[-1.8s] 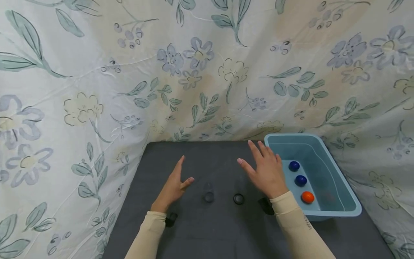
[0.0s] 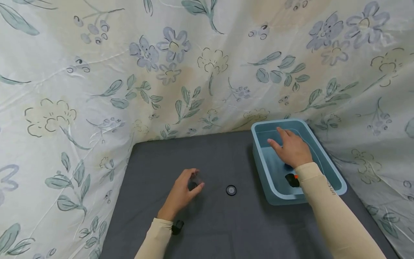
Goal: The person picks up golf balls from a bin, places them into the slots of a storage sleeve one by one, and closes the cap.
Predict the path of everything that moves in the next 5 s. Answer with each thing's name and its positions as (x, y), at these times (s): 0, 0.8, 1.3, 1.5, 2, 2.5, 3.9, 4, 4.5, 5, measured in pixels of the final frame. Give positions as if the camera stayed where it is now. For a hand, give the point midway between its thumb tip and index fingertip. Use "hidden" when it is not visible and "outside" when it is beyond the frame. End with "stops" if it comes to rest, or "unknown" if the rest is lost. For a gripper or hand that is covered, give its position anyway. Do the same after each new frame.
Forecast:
clear plastic storage sleeve: (194, 181) (190, 173) (188, 172) (188, 172) (186, 172) (190, 170) (193, 170) stops
blue golf ball: (280, 153) (280, 153) (280, 151) (279, 151) (279, 148) (279, 144) (228, 146) (223, 150) (207, 160) (198, 167)
left hand: (203, 179) (197, 171) (195, 171) (195, 171) (193, 171) (197, 170) (201, 170) stops
right hand: (276, 134) (283, 145) (284, 151) (284, 153) (284, 154) (283, 148) (230, 148) (224, 151) (209, 161) (206, 163)

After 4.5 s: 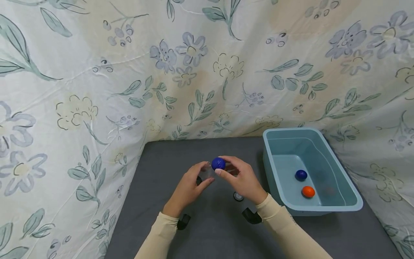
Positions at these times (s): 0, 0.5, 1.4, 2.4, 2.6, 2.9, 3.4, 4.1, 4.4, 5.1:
blue golf ball: (219, 164) (210, 171) (199, 181) (199, 181) (198, 182) (196, 182) (198, 179) (200, 181) (202, 180) (205, 181)
blue golf ball: (301, 176) (301, 176) (301, 176) (301, 176) (300, 174) (299, 171) (297, 166) (286, 149) (267, 147) (224, 168)
right hand: (219, 165) (216, 166) (250, 145) (299, 162) (302, 171) (302, 175) (300, 170) (283, 151) (264, 148) (222, 168)

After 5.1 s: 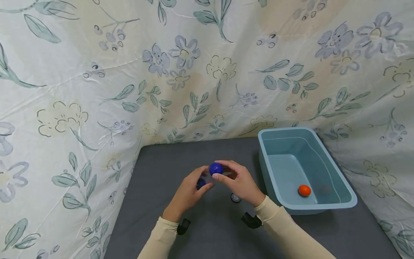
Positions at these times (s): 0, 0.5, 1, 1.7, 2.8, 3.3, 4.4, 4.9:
blue golf ball: (216, 170) (204, 178) (202, 178) (202, 179) (197, 178) (200, 179) (203, 179) (203, 179)
orange golf ball: (304, 191) (304, 191) (304, 191) (304, 191) (306, 191) (289, 169) (249, 158) (224, 166)
left hand: (214, 177) (213, 177) (210, 177) (210, 178) (205, 177) (207, 177) (210, 178) (212, 179)
right hand: (217, 170) (218, 163) (249, 142) (294, 169) (302, 187) (290, 173) (249, 162) (225, 169)

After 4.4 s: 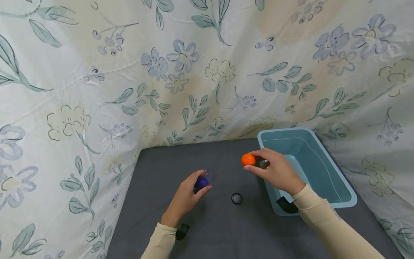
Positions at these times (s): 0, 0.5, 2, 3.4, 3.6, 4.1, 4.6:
clear plastic storage sleeve: (202, 181) (203, 181) (200, 186) (201, 193) (200, 193) stops
blue golf ball: (202, 182) (203, 182) hidden hidden hidden hidden (201, 198)
orange golf ball: (248, 160) (223, 169) (200, 183) (200, 190) (199, 190) stops
black round cap: (237, 199) (237, 199) (237, 199) (233, 197) (233, 197) (228, 193) (216, 184)
left hand: (210, 181) (211, 181) (206, 185) (206, 192) (206, 193) (203, 192) (200, 184)
right hand: (248, 164) (224, 171) (223, 179) (231, 196) (231, 198) (226, 194) (213, 184)

